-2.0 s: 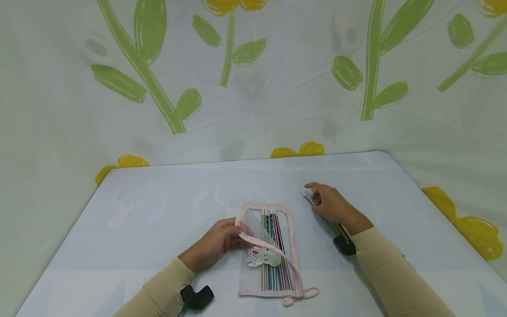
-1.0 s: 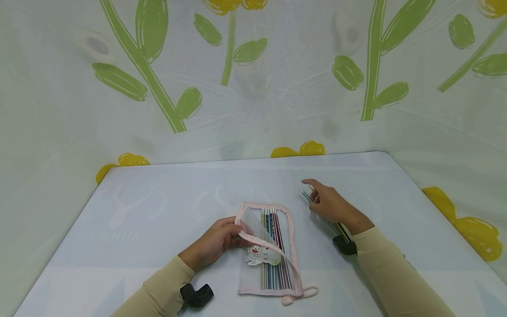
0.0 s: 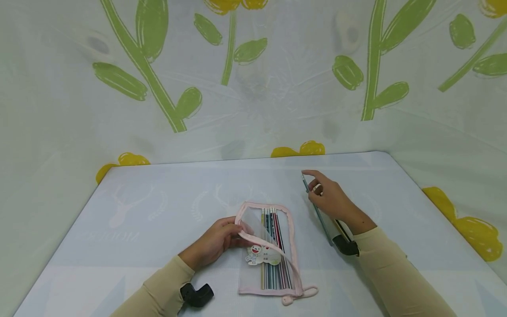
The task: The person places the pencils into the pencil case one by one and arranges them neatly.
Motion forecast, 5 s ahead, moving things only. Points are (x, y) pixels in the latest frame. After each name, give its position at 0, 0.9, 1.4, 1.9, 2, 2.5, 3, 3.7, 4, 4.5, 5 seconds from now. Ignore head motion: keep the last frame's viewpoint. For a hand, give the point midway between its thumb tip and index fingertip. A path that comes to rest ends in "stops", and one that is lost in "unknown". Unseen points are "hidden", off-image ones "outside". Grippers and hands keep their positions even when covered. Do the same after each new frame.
teal pencil: (317, 210) (307, 214) (300, 217) (295, 218) (293, 220) (288, 227) (287, 236) (286, 245) (284, 247) (281, 247) hidden
right hand: (304, 182) (298, 183) (294, 184) (291, 186) (290, 188) (285, 197) (282, 206) (279, 216) (277, 218) (277, 219) (289, 201)

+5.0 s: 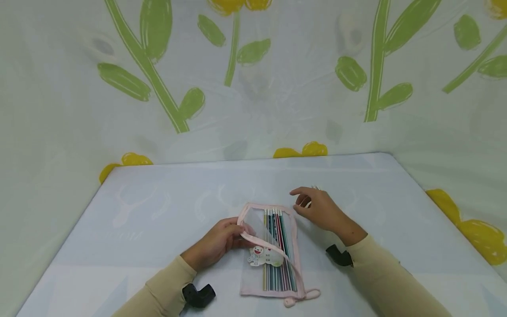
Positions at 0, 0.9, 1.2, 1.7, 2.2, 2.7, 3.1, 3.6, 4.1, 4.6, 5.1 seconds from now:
yellow pencil: (330, 213) (330, 213) (332, 218) (328, 218) (324, 217) (322, 214) (317, 213) (307, 217) (293, 221) (288, 229) (285, 239)
right hand: (291, 202) (312, 191) (312, 192) (312, 195) (313, 197) (309, 194) (306, 190) (300, 187) (290, 192) (284, 202) (280, 210)

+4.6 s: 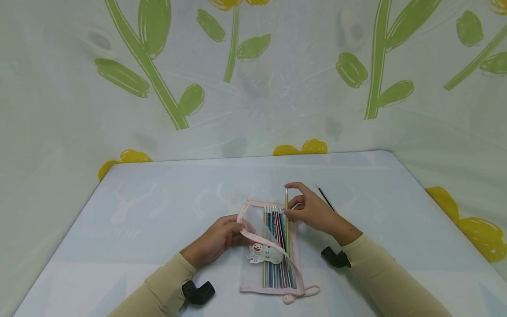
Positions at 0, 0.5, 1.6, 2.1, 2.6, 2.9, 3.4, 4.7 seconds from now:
yellow pencil: (288, 227) (285, 236) (285, 244) (283, 245) stops
right hand: (283, 199) (280, 208) (277, 214) (276, 213) (284, 204) (291, 198) (301, 192) (314, 186)

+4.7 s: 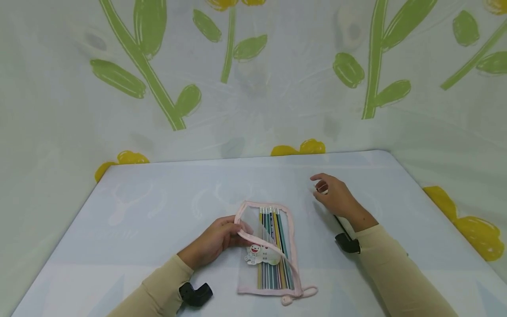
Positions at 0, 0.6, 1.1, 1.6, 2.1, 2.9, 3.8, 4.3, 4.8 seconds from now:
black pencil: (334, 215) (333, 214) (332, 213) (331, 214) (332, 214) (331, 211) (323, 206) (320, 204) (313, 206)
right hand: (312, 187) (315, 189) (316, 190) (318, 192) (316, 193) (312, 189) (309, 180) (309, 177) (304, 176)

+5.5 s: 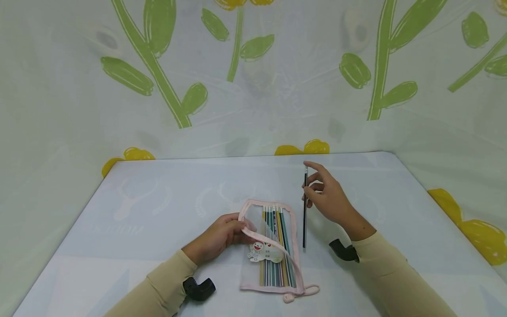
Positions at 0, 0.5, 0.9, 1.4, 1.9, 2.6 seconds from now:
black pencil: (305, 207) (297, 215) (292, 220) (287, 230) (284, 238) (285, 244)
right hand: (302, 175) (294, 183) (290, 187) (283, 199) (279, 209) (278, 215)

